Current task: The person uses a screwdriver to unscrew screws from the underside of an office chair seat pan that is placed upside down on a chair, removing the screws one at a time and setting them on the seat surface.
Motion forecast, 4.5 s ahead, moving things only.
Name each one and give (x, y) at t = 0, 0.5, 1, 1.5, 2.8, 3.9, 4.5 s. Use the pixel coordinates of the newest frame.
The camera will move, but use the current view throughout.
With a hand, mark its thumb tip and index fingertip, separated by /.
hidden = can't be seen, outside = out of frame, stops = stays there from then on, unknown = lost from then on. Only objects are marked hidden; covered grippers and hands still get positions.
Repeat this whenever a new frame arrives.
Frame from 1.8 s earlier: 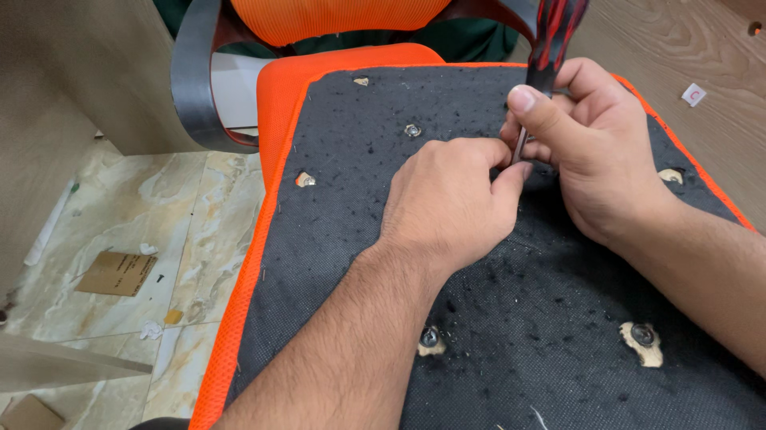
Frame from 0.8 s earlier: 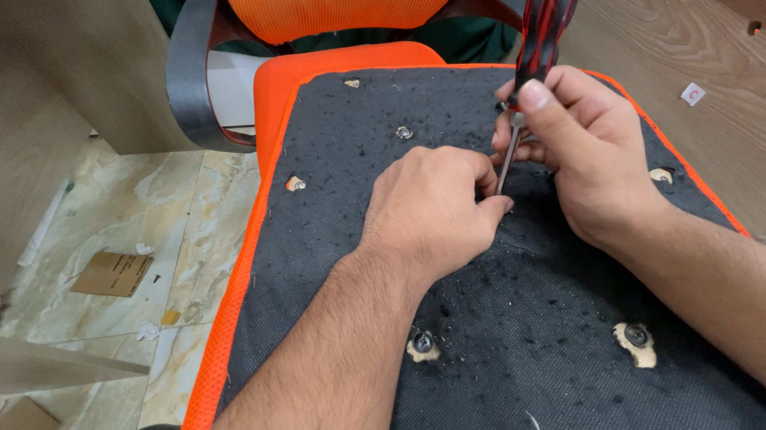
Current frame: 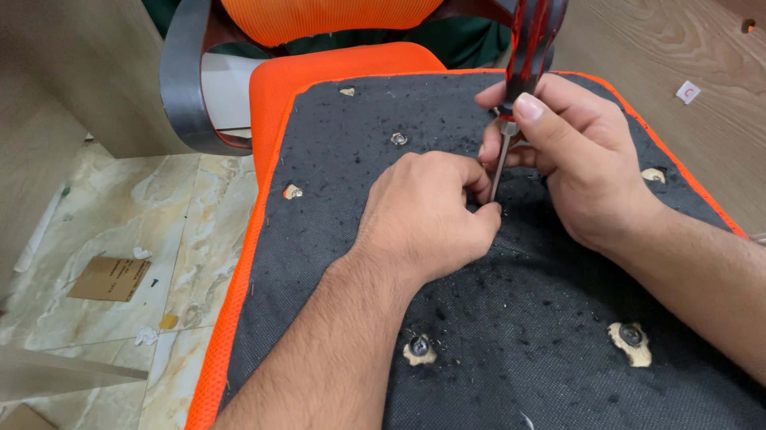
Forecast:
left hand: (488, 214)/(480, 213) (505, 201)/(485, 206) (500, 194)/(487, 201) (504, 191)/(490, 205) (501, 179)/(496, 192) (498, 190)/(489, 205) (500, 193)/(494, 206)
right hand: (533, 110)/(499, 109) (513, 103)/(511, 96) (536, 103)/(504, 110) (510, 106)/(505, 104) (517, 102)/(496, 103) (529, 94)/(499, 107) (500, 110)/(504, 98)

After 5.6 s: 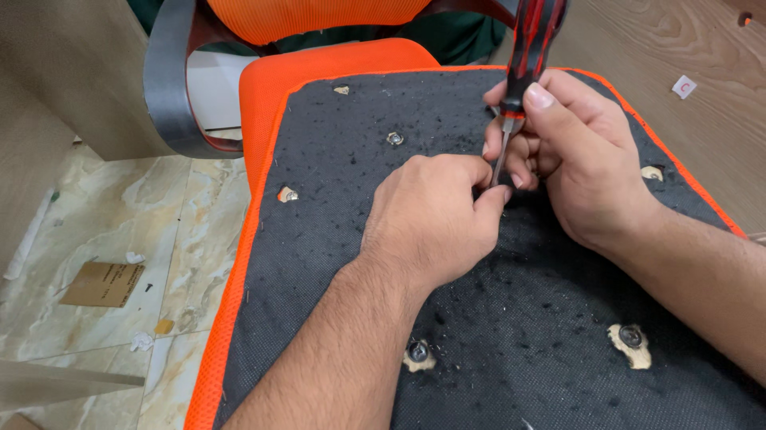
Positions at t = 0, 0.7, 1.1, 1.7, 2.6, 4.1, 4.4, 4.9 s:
red and black screwdriver: (516, 99) (513, 98) (507, 95) (512, 94) (502, 88) (517, 85) (523, 84) (532, 77)
left hand: (501, 194)/(490, 204) (506, 207)/(484, 216) (502, 201)/(480, 213) (500, 203)/(479, 203) (491, 187)/(488, 193) (499, 159)/(495, 179) (455, 161)/(442, 125) (471, 208)/(475, 169)
right hand: (539, 89)/(498, 101) (516, 102)/(491, 101) (506, 111)/(487, 102) (503, 110)/(492, 98) (523, 90)/(494, 89) (508, 95)/(507, 84) (520, 90)/(516, 88) (531, 83)/(522, 86)

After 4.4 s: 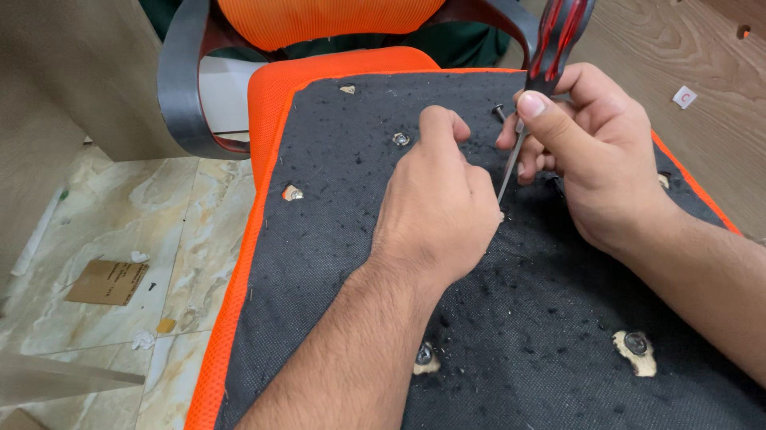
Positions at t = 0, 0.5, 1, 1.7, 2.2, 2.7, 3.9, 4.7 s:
red and black screwdriver: (535, 93) (544, 87) (552, 84) (537, 98) (518, 104) (532, 109) (518, 106) (532, 106)
left hand: (465, 168)/(453, 133) (480, 215)/(485, 177) (485, 208)/(468, 195) (505, 218)/(481, 215) (486, 218)/(484, 202) (479, 219)/(479, 212) (487, 216)/(483, 208) (489, 217)/(480, 211)
right hand: (532, 99)/(528, 97) (543, 92)/(533, 95) (547, 96)/(537, 97) (511, 133)/(509, 126) (488, 152)/(493, 146) (493, 161)/(501, 154) (495, 149)/(483, 167) (492, 147)/(499, 157)

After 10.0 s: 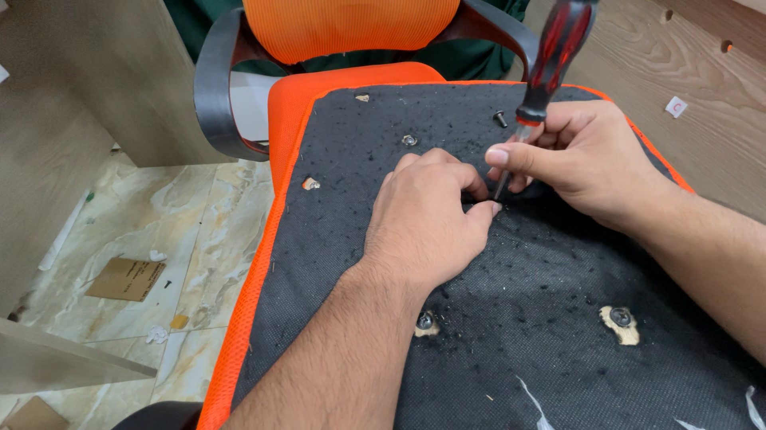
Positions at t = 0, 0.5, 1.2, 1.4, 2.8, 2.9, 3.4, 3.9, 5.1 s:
red and black screwdriver: (533, 107) (525, 105) (608, 75) (600, 71) (570, 56) (574, 56) (581, 61) (595, 63) (452, 139)
left hand: (490, 209)/(481, 199) (486, 210)/(477, 201) (485, 212)/(471, 203) (484, 213)/(471, 203) (486, 213)/(472, 203) (485, 214)/(471, 204) (485, 213)/(472, 200) (487, 212)/(472, 199) (481, 186)/(445, 106)
right hand: (501, 155)/(508, 158) (504, 155)/(490, 151) (566, 93)/(558, 99) (557, 96)/(550, 104) (538, 95)/(547, 97) (540, 92)/(537, 95) (544, 94)/(550, 95) (558, 87)/(550, 89) (488, 151)/(471, 157)

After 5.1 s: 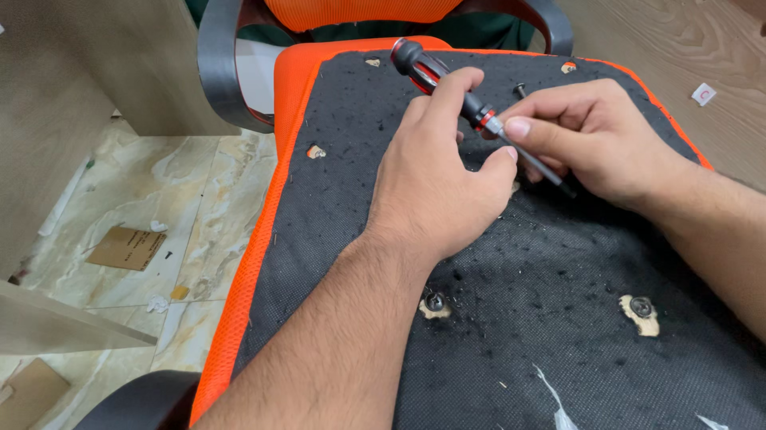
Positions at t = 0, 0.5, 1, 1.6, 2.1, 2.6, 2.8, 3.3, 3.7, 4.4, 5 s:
red and black screwdriver: (475, 111) (439, 124) (442, 127) (445, 129) stops
black screw: (521, 91) (517, 93) (573, 98) (555, 103) (549, 104) (549, 105) (549, 109) (548, 117) hidden hidden hidden
left hand: (504, 161)/(470, 73) (471, 141)/(444, 95) (472, 143)/(448, 98) (473, 146)/(452, 101) (474, 147)/(454, 106) stops
right hand: (513, 126)/(493, 132) (526, 102)/(529, 78) (575, 82)/(581, 79) (556, 108)/(565, 102) (560, 105)/(554, 99) (553, 111)/(555, 104) (550, 113)/(556, 104) (555, 113)/(566, 107) (551, 113)/(559, 107) (547, 112)/(550, 102) (551, 112)/(550, 102)

